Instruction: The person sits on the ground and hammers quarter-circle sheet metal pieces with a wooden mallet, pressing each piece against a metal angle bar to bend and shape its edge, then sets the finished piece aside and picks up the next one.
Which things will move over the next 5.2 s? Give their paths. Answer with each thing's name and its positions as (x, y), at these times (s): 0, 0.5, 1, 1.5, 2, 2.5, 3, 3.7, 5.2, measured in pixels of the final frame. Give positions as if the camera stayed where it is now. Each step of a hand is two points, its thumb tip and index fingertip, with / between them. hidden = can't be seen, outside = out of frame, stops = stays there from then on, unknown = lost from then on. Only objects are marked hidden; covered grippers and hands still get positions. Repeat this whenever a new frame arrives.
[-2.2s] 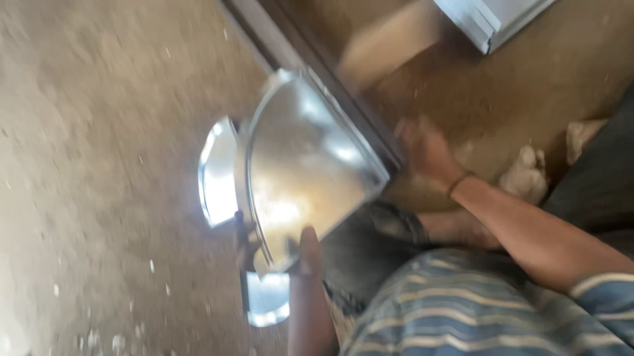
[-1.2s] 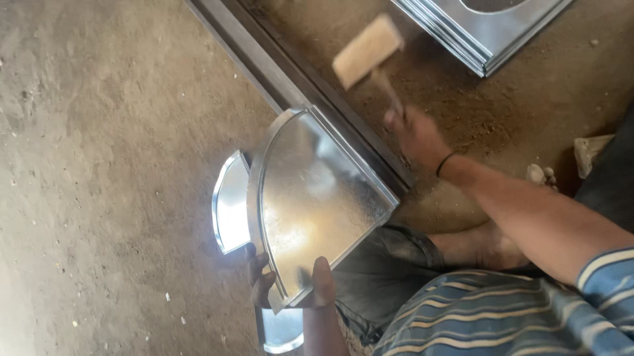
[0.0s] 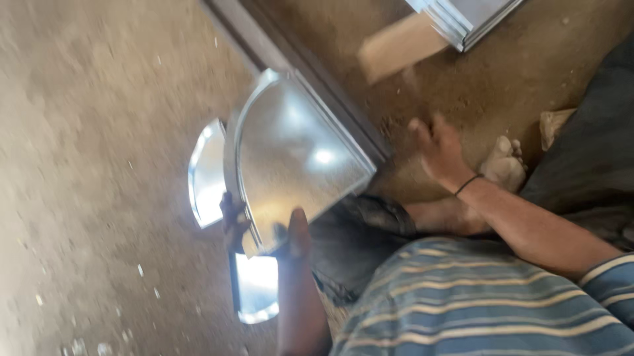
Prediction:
quarter-circle sheet metal piece: (292, 158) (293, 164) (291, 164) (286, 164) (287, 166) (292, 158) (291, 155) (277, 160) (276, 124)
wooden mallet: (403, 51) (388, 107) (401, 124) (424, 108) (468, 76) (412, 54) (350, 44) (383, 74) (410, 110)
left hand: (297, 205)/(248, 214) (302, 207)/(246, 216) (305, 203)/(253, 208) (307, 203)/(256, 207) (302, 205)/(249, 212) (303, 208)/(252, 216) (302, 208)/(251, 220) (291, 255)/(238, 228) (258, 152)/(252, 161)
right hand: (411, 130)/(418, 139) (412, 172)/(427, 169) (430, 189)/(446, 183) (432, 194)/(450, 190) (435, 176)/(453, 174) (414, 141)/(426, 135) (374, 116)/(386, 111) (394, 139)/(405, 142) (408, 173)/(420, 173)

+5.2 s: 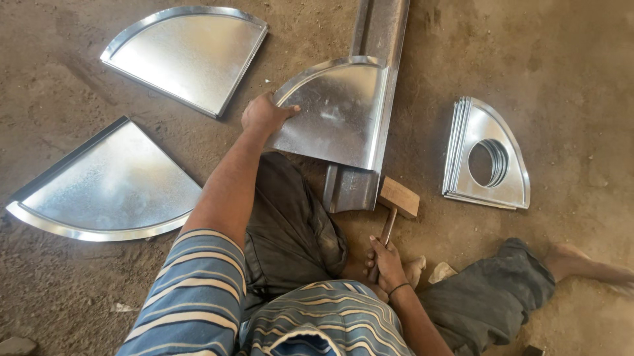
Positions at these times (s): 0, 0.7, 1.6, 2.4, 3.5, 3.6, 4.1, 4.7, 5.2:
quarter-circle sheet metal piece: (335, 114) (297, 110) (337, 115) (338, 157) (371, 168) (369, 169) (361, 171) (365, 169) (372, 167)
wooden mallet: (398, 201) (369, 72) (400, 210) (391, 215) (391, 215) (391, 215) (391, 215) (391, 215) (429, 181)
left hand: (299, 111)/(276, 107) (260, 104)/(238, 102) (300, 113)/(278, 103) (397, 182)/(400, 181) (401, 111)/(404, 117) (399, 112)/(400, 122) (390, 103)/(384, 124) (387, 99)/(382, 122) (387, 104)/(383, 126)
right hand: (374, 237)/(377, 243) (386, 147)/(388, 123) (397, 262)/(401, 246) (353, 231)/(346, 227) (360, 232)/(349, 238) (360, 233)/(349, 239) (359, 233)/(351, 239) (380, 251)/(401, 242) (410, 243)/(410, 237)

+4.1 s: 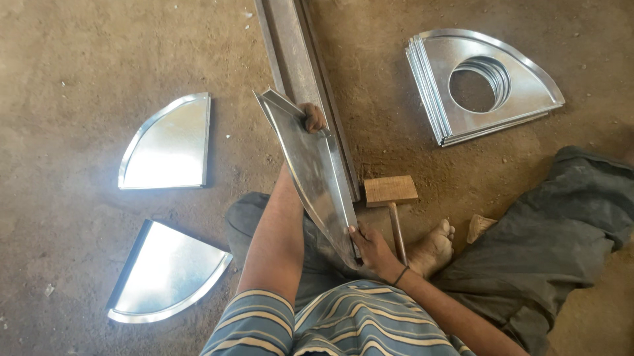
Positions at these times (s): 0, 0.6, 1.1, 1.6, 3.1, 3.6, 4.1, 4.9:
quarter-circle sheet metal piece: (315, 173) (314, 170) (317, 166) (318, 165) (311, 179) (314, 162) (317, 155) (308, 145)
wooden mallet: (391, 193) (391, 193) (399, 143) (569, 135) (371, 120) (471, 120) (357, 140) (356, 108)
left hand: (297, 103)/(307, 122) (290, 101)/(306, 121) (292, 105)/(306, 124) (290, 99)/(307, 121) (282, 104)/(304, 121) (285, 88)/(303, 117) (288, 87)/(308, 109) (275, 80)/(296, 89)
right hand: (352, 228)/(350, 236) (382, 237)/(402, 217) (396, 218)/(400, 210) (422, 212)/(412, 206) (359, 189)/(370, 198) (404, 222)/(398, 221) (368, 214)/(370, 223) (348, 188)/(355, 188)

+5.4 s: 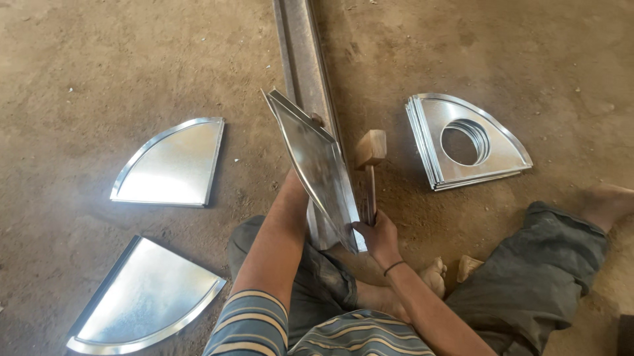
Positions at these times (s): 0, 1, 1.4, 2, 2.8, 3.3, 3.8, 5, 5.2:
quarter-circle sheet metal piece: (315, 163) (307, 134) (304, 138) (312, 138) (314, 147) (313, 149) (310, 151) (302, 134) (301, 130)
wooden mallet: (371, 151) (356, 136) (353, 134) (357, 138) (381, 206) (410, 187) (456, 184) (411, 197) (378, 201)
left hand: (298, 111)/(317, 106) (338, 205)/(334, 203) (335, 204)/(326, 203) (338, 207)/(330, 207) (338, 209)/(327, 208) (333, 207)/(324, 206) (335, 208)/(328, 209) stops
right hand: (354, 221)/(365, 220) (349, 202)/(358, 200) (350, 203)/(357, 199) (351, 203)/(356, 203) (393, 262)/(386, 278) (417, 260)/(408, 272) (442, 268)/(432, 284) (407, 256)/(399, 270) (404, 258)/(398, 274)

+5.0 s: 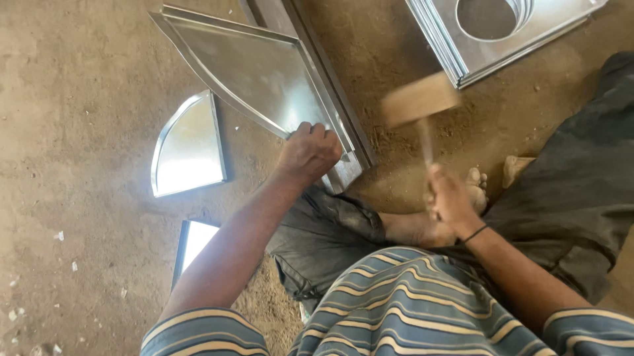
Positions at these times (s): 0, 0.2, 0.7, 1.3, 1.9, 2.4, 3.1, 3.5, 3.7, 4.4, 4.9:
quarter-circle sheet metal piece: (263, 77) (259, 73) (267, 77) (274, 93) (275, 99) (274, 95) (284, 106) (277, 100) (277, 97) (276, 98) (280, 93)
wooden mallet: (421, 103) (382, 121) (455, 107) (369, 86) (530, 47) (561, 68) (481, 53) (377, 78) (357, 79) (365, 76) (483, 27)
left hand: (326, 149)/(321, 154) (328, 148)/(323, 152) (326, 147)/(323, 152) (336, 164)/(332, 166) (326, 164)/(323, 169) (325, 166)/(323, 172) (327, 170)/(324, 174) (331, 168)/(326, 172) (333, 163)/(326, 166) (318, 160)/(316, 163) (323, 164)/(318, 167)
right hand: (430, 173)/(424, 190) (426, 176)/(423, 194) (423, 177)/(419, 195) (366, 156)/(381, 161) (453, 162)/(432, 168) (443, 165)/(430, 168) (455, 134)/(438, 150) (366, 163)/(372, 170) (354, 154)/(365, 153) (356, 157)/(367, 153) (403, 112)/(395, 121)

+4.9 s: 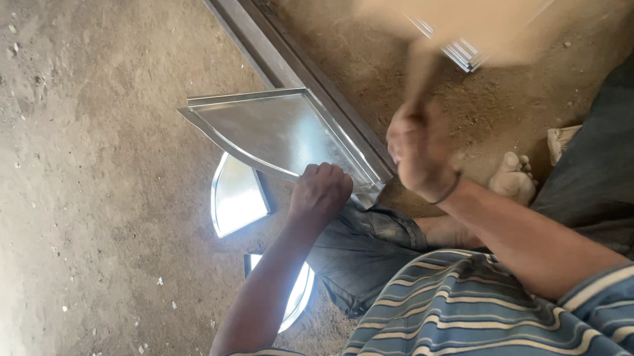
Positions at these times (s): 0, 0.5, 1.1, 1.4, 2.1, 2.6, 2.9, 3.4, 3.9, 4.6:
quarter-circle sheet metal piece: (285, 133) (284, 133) (287, 134) (289, 135) (292, 135) (289, 135) (291, 134) (288, 132) (290, 139) (293, 148)
wooden mallet: (451, 22) (360, 109) (469, 65) (412, 104) (431, 123) (392, 129) (390, 108) (369, 112) (400, 45) (445, 49)
left hand: (340, 185)/(337, 190) (338, 186)/(337, 190) (339, 187)/(339, 190) (337, 183)/(336, 187) (337, 183)/(337, 187) (336, 185)/(337, 188) (338, 184)/(337, 187) (338, 186)/(339, 188) (342, 192)/(341, 194) (343, 198)/(344, 198)
right hand: (394, 125)/(394, 132) (406, 149)/(412, 168) (444, 152)/(438, 172) (435, 174)/(437, 190) (449, 188)/(452, 209) (434, 174)/(436, 194) (421, 159)/(423, 179) (411, 144)/(416, 165) (415, 122)/(412, 141) (430, 106)/(417, 125)

